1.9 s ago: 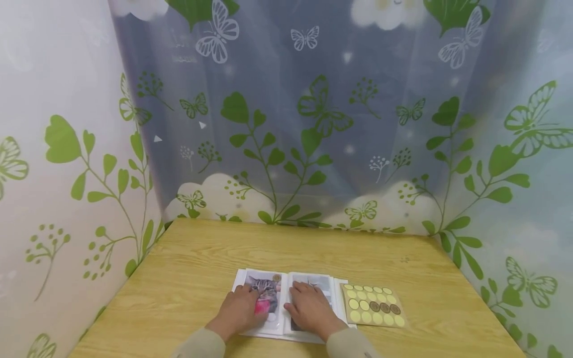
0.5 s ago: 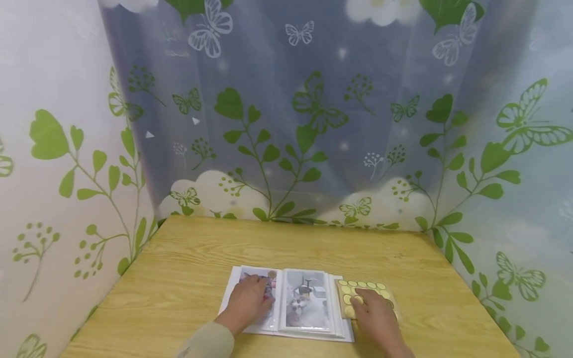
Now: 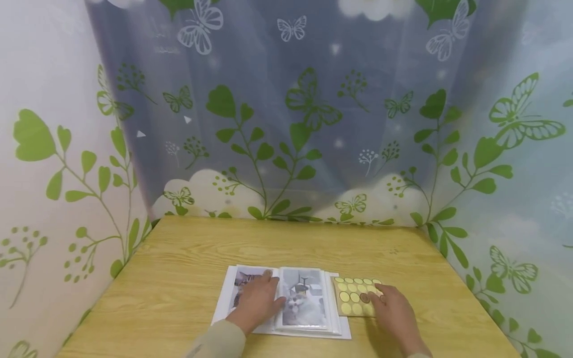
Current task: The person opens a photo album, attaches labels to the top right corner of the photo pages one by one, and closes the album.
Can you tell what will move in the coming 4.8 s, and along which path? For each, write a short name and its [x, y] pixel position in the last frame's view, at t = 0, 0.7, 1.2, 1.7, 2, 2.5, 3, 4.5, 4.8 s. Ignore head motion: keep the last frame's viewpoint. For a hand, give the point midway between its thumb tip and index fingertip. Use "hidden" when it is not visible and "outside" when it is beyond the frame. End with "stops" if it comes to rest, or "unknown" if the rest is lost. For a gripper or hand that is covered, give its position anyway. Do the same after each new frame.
yellow sticker sheet: [360, 297] [363, 297] [362, 297] [362, 297] [362, 298] [364, 294] [363, 285] [356, 275] [356, 274]
round brown sticker: [364, 297] [364, 297] [364, 297] [364, 297] [364, 297] [366, 293] [363, 284] [356, 276] [356, 277]
left hand: [281, 284] [313, 286] [331, 291] [333, 294] [335, 296] [338, 293] [334, 283] [341, 271] [341, 272]
right hand: [368, 284] [388, 289] [392, 292] [390, 294] [387, 299] [387, 291] [389, 283] [381, 282] [380, 283]

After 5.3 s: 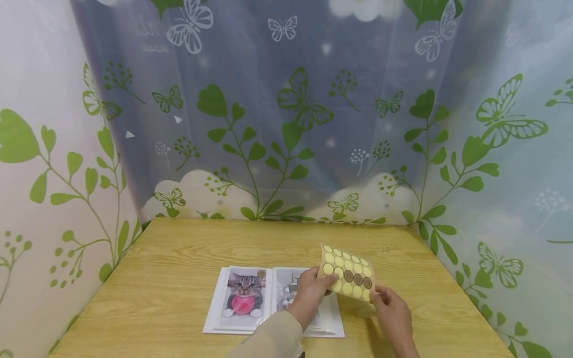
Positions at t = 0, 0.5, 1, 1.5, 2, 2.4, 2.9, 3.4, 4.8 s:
yellow sticker sheet: [347, 273] [352, 269] [347, 264] [340, 264] [339, 266] [335, 264] [332, 266] [334, 282] [337, 286]
round brown sticker: [348, 276] [352, 273] [346, 265] [340, 263] [338, 268] [340, 271] [340, 274] [338, 281] [346, 283]
right hand: [370, 284] [374, 281] [368, 278] [355, 285] [352, 271] [338, 271] [337, 273] [336, 277] [344, 277]

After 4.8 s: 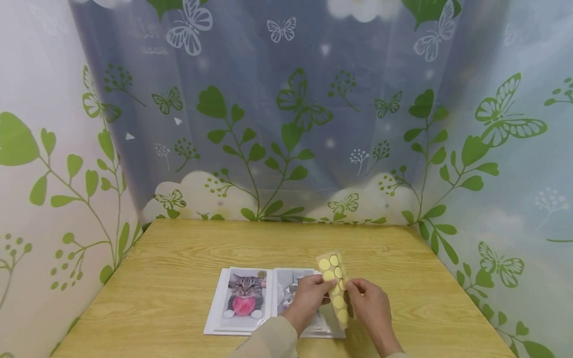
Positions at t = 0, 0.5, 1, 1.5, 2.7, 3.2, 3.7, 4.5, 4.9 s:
yellow sticker sheet: [337, 286] [342, 288] [345, 293] [367, 310] stops
round brown sticker: [346, 283] [354, 284] [373, 284] [377, 285] [349, 283] [341, 281] [329, 278] [320, 269] [314, 268]
left hand: [335, 276] [332, 278] [334, 281] [354, 297] [315, 283] [297, 287] [298, 295] [299, 297] unknown
right hand: [344, 277] [352, 277] [370, 275] [372, 275] [349, 276] [339, 274] [330, 271] [319, 262] [312, 262]

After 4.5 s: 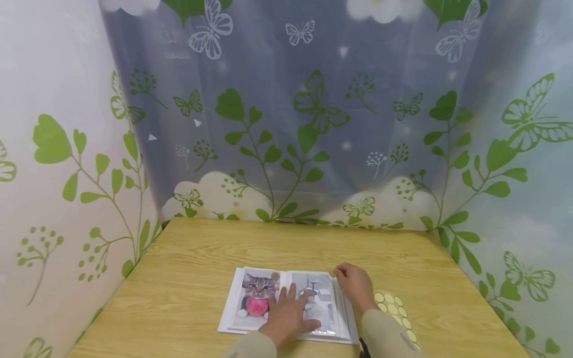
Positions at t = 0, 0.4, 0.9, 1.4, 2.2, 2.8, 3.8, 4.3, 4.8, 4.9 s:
round brown sticker: [334, 272] [328, 271] [323, 274] [320, 277] hidden hidden hidden hidden hidden hidden
right hand: [333, 266] [326, 265] [322, 268] [317, 274] [315, 280] [315, 283] [310, 279] [313, 283] stops

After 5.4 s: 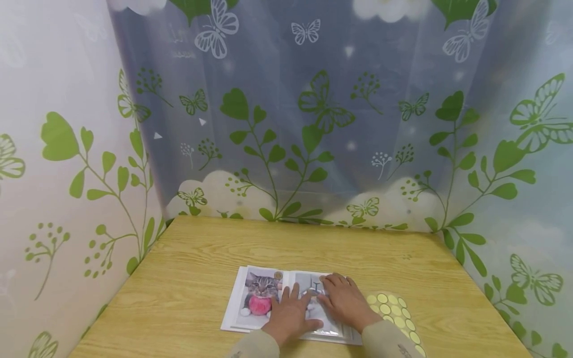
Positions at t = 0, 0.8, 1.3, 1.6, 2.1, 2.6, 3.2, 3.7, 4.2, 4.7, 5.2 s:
left hand: [315, 300] [315, 301] [315, 300] [315, 301] [318, 307] [317, 313] [317, 311] [315, 310] [309, 308] [298, 300] [287, 294]
right hand: [318, 280] [319, 278] [330, 281] [335, 282] [338, 287] [335, 292] stops

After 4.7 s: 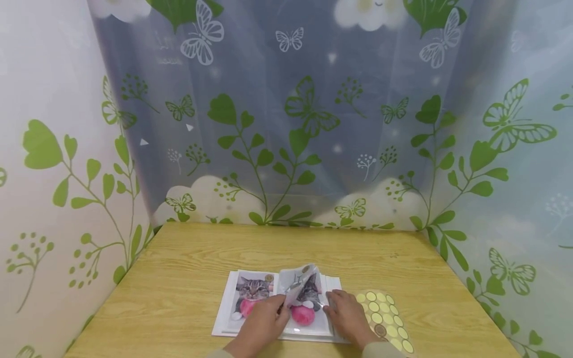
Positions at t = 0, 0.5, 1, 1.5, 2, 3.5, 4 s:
left hand: [288, 302] [277, 296] [266, 293] [244, 296] [234, 305] [228, 304] [246, 295]

